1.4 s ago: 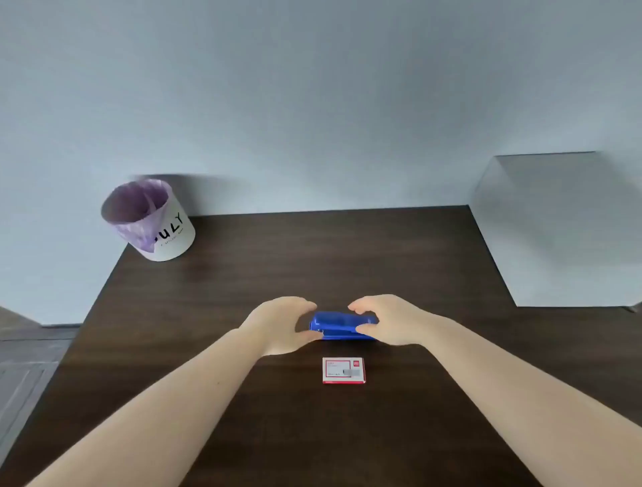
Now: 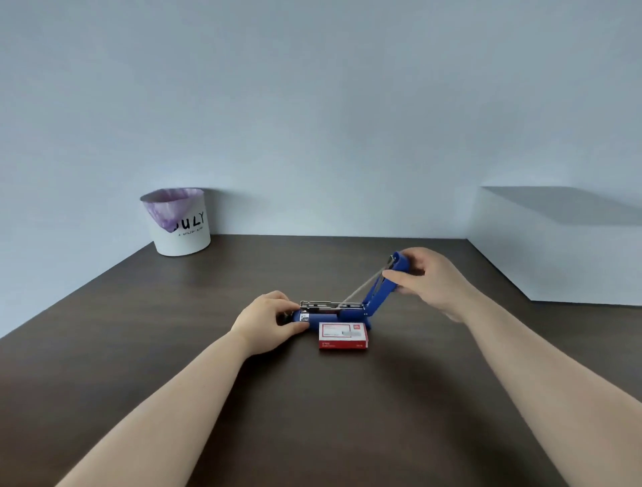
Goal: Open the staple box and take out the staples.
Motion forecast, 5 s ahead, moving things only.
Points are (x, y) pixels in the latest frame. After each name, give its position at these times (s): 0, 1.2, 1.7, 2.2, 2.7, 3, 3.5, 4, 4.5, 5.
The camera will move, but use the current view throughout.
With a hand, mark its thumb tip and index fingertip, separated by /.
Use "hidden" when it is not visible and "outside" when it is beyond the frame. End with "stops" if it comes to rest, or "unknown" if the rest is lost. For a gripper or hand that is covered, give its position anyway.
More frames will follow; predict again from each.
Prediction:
red and white staple box: (343, 335) (347, 338) (332, 323) (332, 319) (332, 315) (330, 306) (323, 314) (322, 322) (318, 323) (316, 322)
small silver strip of staples: hidden hidden hidden hidden hidden hidden (357, 316) (350, 328) (347, 317) (368, 306)
left hand: (308, 323)/(303, 312) (344, 349)/(334, 322) (328, 340)/(316, 314) (327, 334)/(318, 308) (328, 327)/(321, 301) (325, 315)/(322, 283) (316, 326)/(314, 297) (314, 336)/(312, 307) (309, 337)/(305, 309) (310, 335)/(304, 309)
right hand: (386, 275)/(388, 266) (363, 317)/(359, 317) (353, 314)/(349, 310) (363, 314)/(354, 311) (361, 318)/(358, 315) (366, 320)/(358, 316) (355, 321)/(353, 309) (355, 333)/(350, 334) (351, 316)/(349, 315) (374, 309)/(369, 306)

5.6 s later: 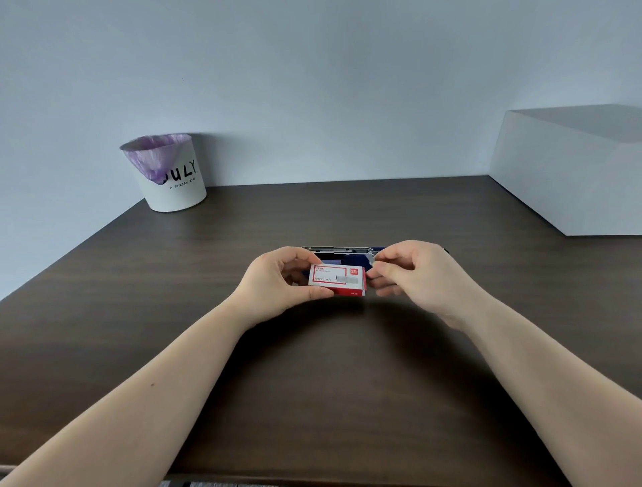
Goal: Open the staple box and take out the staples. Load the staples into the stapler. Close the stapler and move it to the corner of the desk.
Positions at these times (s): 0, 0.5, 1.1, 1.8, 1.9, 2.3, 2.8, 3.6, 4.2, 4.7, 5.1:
blue stapler: (353, 257) (353, 257) (353, 257) (332, 263) (332, 264) (332, 263) (328, 263) (343, 261) (350, 260) (329, 254) (325, 254)
red and white staple box: (337, 279) (342, 291) stops
small silver strip of staples: (370, 258) (368, 267) (346, 241) (346, 248) (346, 249) (345, 251) hidden hidden hidden hidden hidden
left hand: (328, 295)/(318, 268) (337, 311)/(328, 279) (288, 260)/(296, 240) (306, 271)/(309, 250) stops
right hand: (377, 263)/(372, 260) (377, 270)/(370, 268) (352, 234)/(350, 241) (352, 241)/(348, 244) (352, 241)/(348, 246) (352, 238)/(354, 234) (348, 245)/(345, 261) (381, 267)/(386, 251) (392, 235)/(398, 206) (318, 237)/(311, 222) (332, 253)/(333, 244)

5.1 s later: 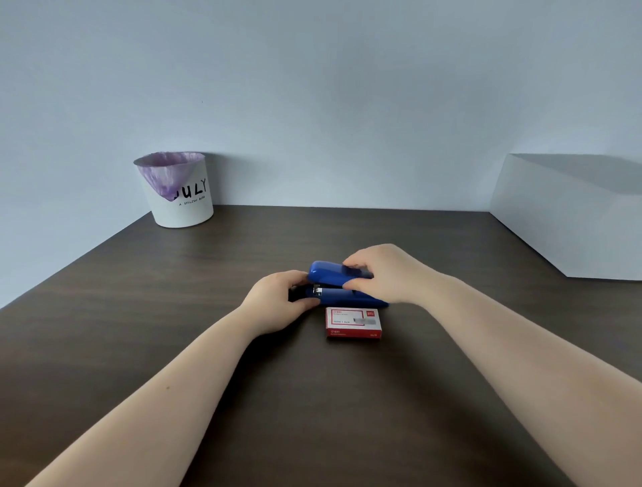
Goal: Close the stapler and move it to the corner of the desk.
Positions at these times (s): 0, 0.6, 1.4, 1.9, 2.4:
blue stapler: (340, 284) (368, 267) (473, 221) (487, 212) (487, 209)
left hand: (316, 298)/(319, 278) (323, 247)/(317, 261) (402, 226)/(394, 235) (407, 227)/(398, 236) (409, 229)/(402, 235)
right hand: (344, 282)/(344, 272) (390, 269)/(392, 267) (485, 226)/(490, 235) (502, 215)/(508, 216) (497, 213)/(504, 218)

